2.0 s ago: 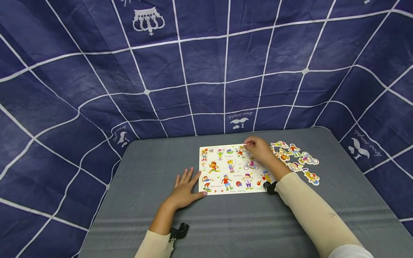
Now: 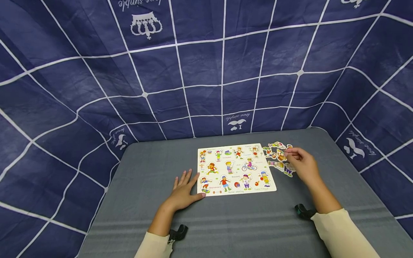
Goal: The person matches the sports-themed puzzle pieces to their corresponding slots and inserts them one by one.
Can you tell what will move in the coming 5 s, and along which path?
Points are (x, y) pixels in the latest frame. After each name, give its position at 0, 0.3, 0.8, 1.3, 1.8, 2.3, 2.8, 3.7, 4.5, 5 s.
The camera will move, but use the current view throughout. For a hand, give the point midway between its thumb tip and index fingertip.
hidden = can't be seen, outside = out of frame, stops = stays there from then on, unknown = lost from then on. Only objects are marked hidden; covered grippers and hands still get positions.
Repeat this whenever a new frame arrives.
puzzle piece of boy in yellow shirt with red paddle: (308, 177) (308, 177) (308, 177) (308, 177) (308, 177) (307, 176) (307, 176) (300, 169) (283, 172) (275, 174)
right hand: (286, 153) (291, 156) (297, 160) (305, 169) (309, 175) (309, 178) (310, 177) (301, 168) (283, 172) (275, 175)

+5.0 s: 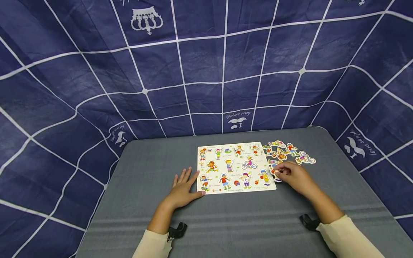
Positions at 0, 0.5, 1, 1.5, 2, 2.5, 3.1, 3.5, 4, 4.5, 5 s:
puzzle piece of boy in yellow shirt with red paddle: (276, 173) (267, 177) stops
right hand: (275, 174) (269, 177) (265, 177) (264, 177) (264, 178) (264, 177) (273, 168) (283, 164) (290, 165) stops

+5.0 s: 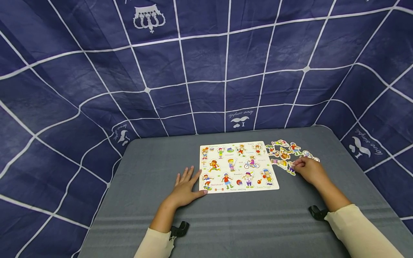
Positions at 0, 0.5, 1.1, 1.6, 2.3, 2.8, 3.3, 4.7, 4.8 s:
puzzle piece of child in purple shorts skipping rope: (292, 168) (294, 167) (292, 166) (289, 166) (278, 169) (269, 172) (261, 176) (249, 180) (249, 180)
right hand: (294, 168) (296, 167) (294, 165) (290, 165) (279, 169) (268, 173) (260, 176) (246, 182) (246, 182)

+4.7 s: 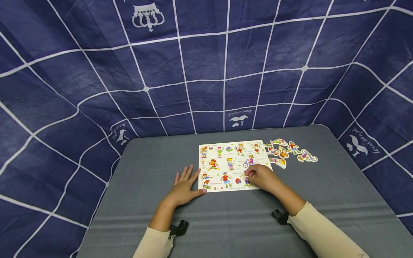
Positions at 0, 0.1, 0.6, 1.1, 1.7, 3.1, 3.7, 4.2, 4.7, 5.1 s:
right hand: (245, 180) (245, 180) (246, 180) (246, 176) (252, 166) (277, 158) stops

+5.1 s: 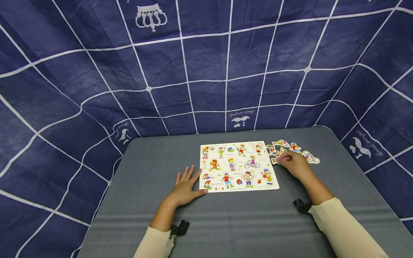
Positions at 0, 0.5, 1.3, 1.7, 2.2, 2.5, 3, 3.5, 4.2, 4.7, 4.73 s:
puzzle piece of blond child in lilac shirt: (276, 160) (272, 159) (258, 158) (251, 159) (242, 161) (239, 161) (234, 162) stops
right hand: (279, 160) (273, 160) (258, 160) (250, 161) (240, 162) (236, 163) (231, 164) stops

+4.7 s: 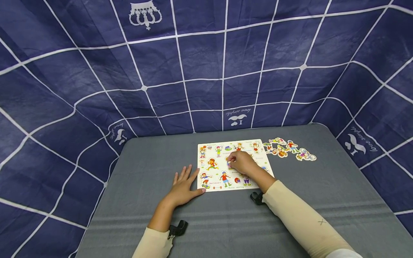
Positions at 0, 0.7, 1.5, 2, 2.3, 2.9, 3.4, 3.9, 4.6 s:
right hand: (228, 165) (230, 159) (241, 152) (253, 150) (262, 149) (273, 150) stops

